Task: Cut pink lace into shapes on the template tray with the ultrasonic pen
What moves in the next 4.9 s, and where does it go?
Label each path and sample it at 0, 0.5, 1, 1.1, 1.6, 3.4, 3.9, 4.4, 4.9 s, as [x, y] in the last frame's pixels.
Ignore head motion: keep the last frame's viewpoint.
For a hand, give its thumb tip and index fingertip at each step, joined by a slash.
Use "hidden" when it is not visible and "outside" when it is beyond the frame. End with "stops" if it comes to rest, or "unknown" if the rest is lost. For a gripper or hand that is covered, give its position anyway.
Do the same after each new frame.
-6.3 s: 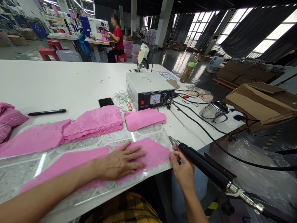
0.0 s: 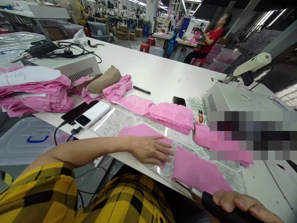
black ultrasonic pen with metal tip: hidden hidden hidden [223, 203] [216, 197] hidden [143, 139] [139, 137] [137, 136]
left hand: [160, 169]/[171, 169] [151, 165]/[162, 164] [150, 166]/[161, 165] [150, 166]/[160, 165] [149, 167]/[160, 166] [135, 137]/[140, 135] stops

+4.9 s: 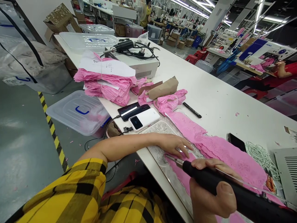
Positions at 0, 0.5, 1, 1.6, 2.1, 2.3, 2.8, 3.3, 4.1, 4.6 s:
black ultrasonic pen with metal tip: [228, 191] [267, 206] outside [281, 196] [276, 193] [271, 190] [263, 187] [255, 182] outside outside
left hand: [182, 159]/[188, 161] [183, 150]/[186, 154] [176, 164]/[179, 163] [167, 159]/[172, 159] [166, 159]/[171, 159] [165, 158]/[171, 158] [165, 159]/[170, 159] [164, 159]/[170, 159] [165, 156]/[173, 157] [191, 178]/[197, 169]
right hand: [219, 182]/[216, 171] [258, 197]/[253, 184] [271, 186]/[271, 179] [255, 175]/[254, 171] [252, 175]/[251, 169] [247, 173]/[247, 169] [243, 171]/[240, 166] [234, 165]/[232, 162] [275, 185]/[272, 180] outside

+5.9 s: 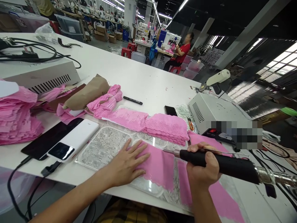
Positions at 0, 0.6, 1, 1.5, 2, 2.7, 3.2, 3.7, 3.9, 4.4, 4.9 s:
black ultrasonic pen with metal tip: [220, 164] [218, 162] [240, 174] [245, 175] [244, 175] [250, 178] [248, 182] [251, 188] [252, 191] [257, 193] [257, 182]
left hand: [145, 171]/[150, 154] [144, 170]/[150, 155] [157, 178]/[161, 168] [173, 181]/[176, 167] [175, 185]/[178, 169] [175, 193]/[178, 174] [173, 204]/[178, 187] [170, 207]/[176, 190] [170, 209]/[177, 191] [172, 208]/[178, 191] [193, 204]/[192, 187]
right hand: [205, 153]/[203, 149] [205, 152]/[204, 151] [224, 162]/[223, 158] [227, 163]/[225, 158] [227, 163]/[225, 157] [230, 165]/[229, 161] [231, 174]/[227, 167] [237, 180]/[232, 172] [239, 184]/[234, 177] [244, 185]/[237, 176] [238, 172]/[237, 166]

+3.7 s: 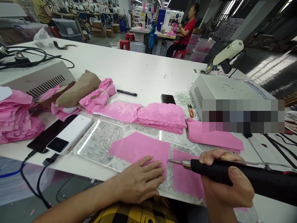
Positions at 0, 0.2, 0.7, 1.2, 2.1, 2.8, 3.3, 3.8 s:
black ultrasonic pen with metal tip: [243, 176] [243, 179] [249, 181] [253, 170] outside outside outside outside
left hand: [159, 193]/[166, 178] [158, 195]/[166, 179] [160, 194]/[167, 179] [183, 191]/[184, 176] [183, 177]/[185, 164] [177, 168]/[182, 157] [178, 168]/[184, 157] [178, 169]/[185, 157]
right hand: [227, 168]/[222, 159] [229, 172]/[224, 164] [234, 172]/[228, 164] [232, 159]/[231, 153] outside outside outside outside

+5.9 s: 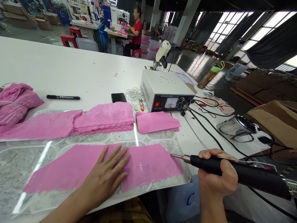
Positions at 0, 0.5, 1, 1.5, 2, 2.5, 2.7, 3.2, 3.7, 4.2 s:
black ultrasonic pen with metal tip: [239, 172] [226, 164] [211, 158] [197, 154] [187, 151] [179, 151] [173, 155] [162, 157] [166, 170] [163, 172]
left hand: [126, 172]/[131, 156] [125, 171]/[131, 157] [126, 172]/[130, 157] [127, 173]/[129, 158] [127, 175]/[129, 158] [125, 178]/[125, 161] [119, 198]/[123, 180] [118, 207]/[124, 185] [115, 220]/[121, 199] outside/[123, 200]
right hand: [222, 163]/[219, 160] [209, 156]/[208, 151] [198, 153]/[198, 148] [185, 148]/[186, 144] [177, 148]/[177, 144] [170, 148]/[170, 143] [167, 153]/[164, 148] [155, 154]/[154, 150] [163, 163]/[159, 159] [159, 165]/[157, 162]

